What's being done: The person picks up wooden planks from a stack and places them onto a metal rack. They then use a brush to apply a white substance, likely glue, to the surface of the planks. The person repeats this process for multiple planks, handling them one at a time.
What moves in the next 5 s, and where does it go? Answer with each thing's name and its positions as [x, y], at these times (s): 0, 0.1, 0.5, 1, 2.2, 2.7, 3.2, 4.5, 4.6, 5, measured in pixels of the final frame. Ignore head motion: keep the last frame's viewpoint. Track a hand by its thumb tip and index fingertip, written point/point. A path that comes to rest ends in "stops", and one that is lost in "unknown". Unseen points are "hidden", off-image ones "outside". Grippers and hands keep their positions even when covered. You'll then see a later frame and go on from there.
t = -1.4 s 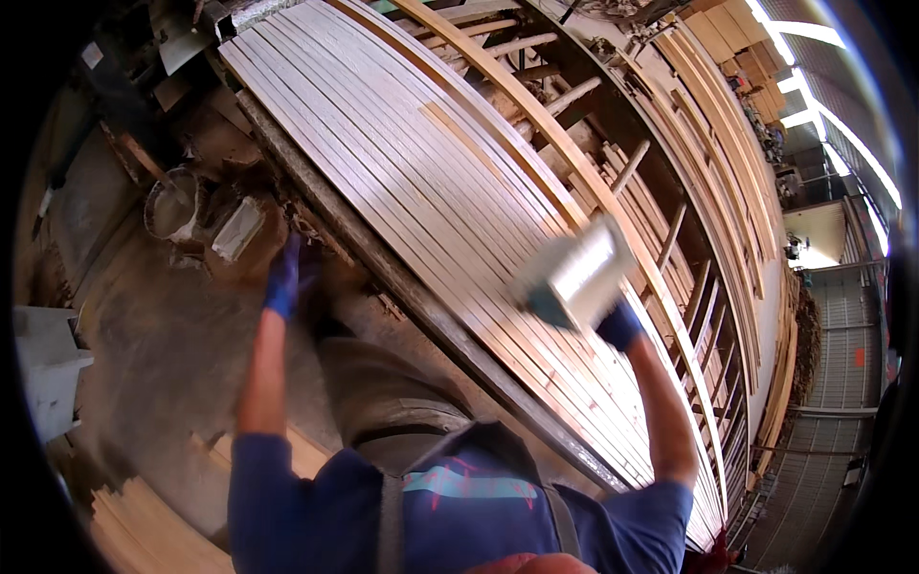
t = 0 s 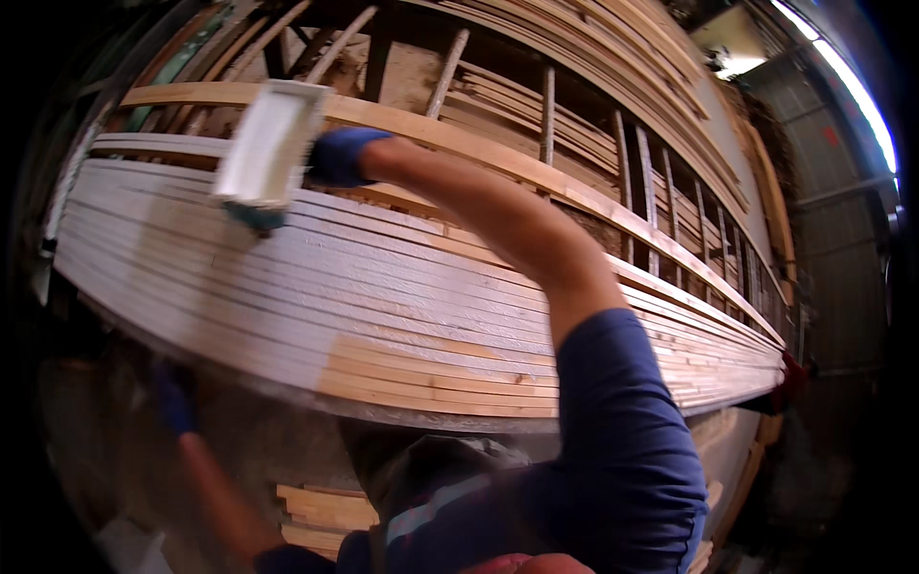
box-shaped glue applicator brush: [270, 151] [342, 163] [650, 268] [662, 283] [422, 341] [706, 357] [719, 330] [735, 343] [740, 356] [744, 370]
long narrow wooden plank: [395, 197] [395, 197] [395, 197] [395, 197] [395, 197] [395, 197] [395, 197] [395, 197] [729, 319] [734, 325]
left hand: [155, 365]/[167, 351] [182, 400]/[193, 386] [337, 429]/[344, 418] [417, 461]/[423, 449] [470, 419]/[452, 413] [545, 427]/[526, 420] [531, 436]/[539, 412] [733, 317]/[720, 304] [729, 320]/[717, 310] [727, 322]/[721, 309]
right hand: [305, 180]/[302, 169] [386, 197]/[380, 185] [662, 288]/[655, 280] [675, 302]/[671, 296] [478, 319]/[464, 309] [719, 359]/[715, 359] [727, 338]/[722, 333] [742, 346]/[739, 346] [744, 364]/[742, 362] [749, 379]/[749, 381]

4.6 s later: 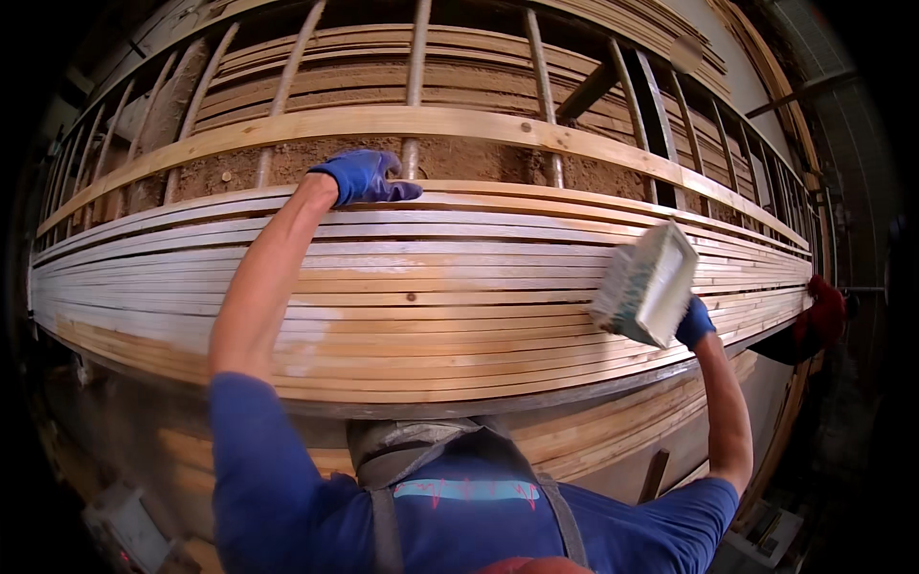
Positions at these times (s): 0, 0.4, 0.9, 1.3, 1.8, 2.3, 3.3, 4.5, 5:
box-shaped glue applicator brush: [649, 284] [674, 319] [666, 315] [666, 314] [665, 312] [668, 308] [695, 317] [142, 139] [153, 176]
long narrow wooden plank: [459, 188] [565, 203] [636, 207] [653, 215] [657, 211] [651, 206] [502, 192] [523, 150] [523, 150]
left hand: [418, 191]/[391, 176] [440, 198]/[424, 168] [527, 203]/[509, 196] [534, 209]/[511, 209] [539, 198]/[511, 198] [546, 202]/[548, 175] [599, 233]/[594, 201] [187, 335]/[169, 334] [192, 340]/[175, 336]
right hand: [662, 304]/[658, 299] [685, 344]/[689, 346] [676, 342]/[680, 345] [679, 341]/[682, 344] [675, 341]/[678, 343] [678, 337]/[680, 339] [696, 336]/[696, 335] [148, 155]/[144, 143] [179, 158]/[182, 154]

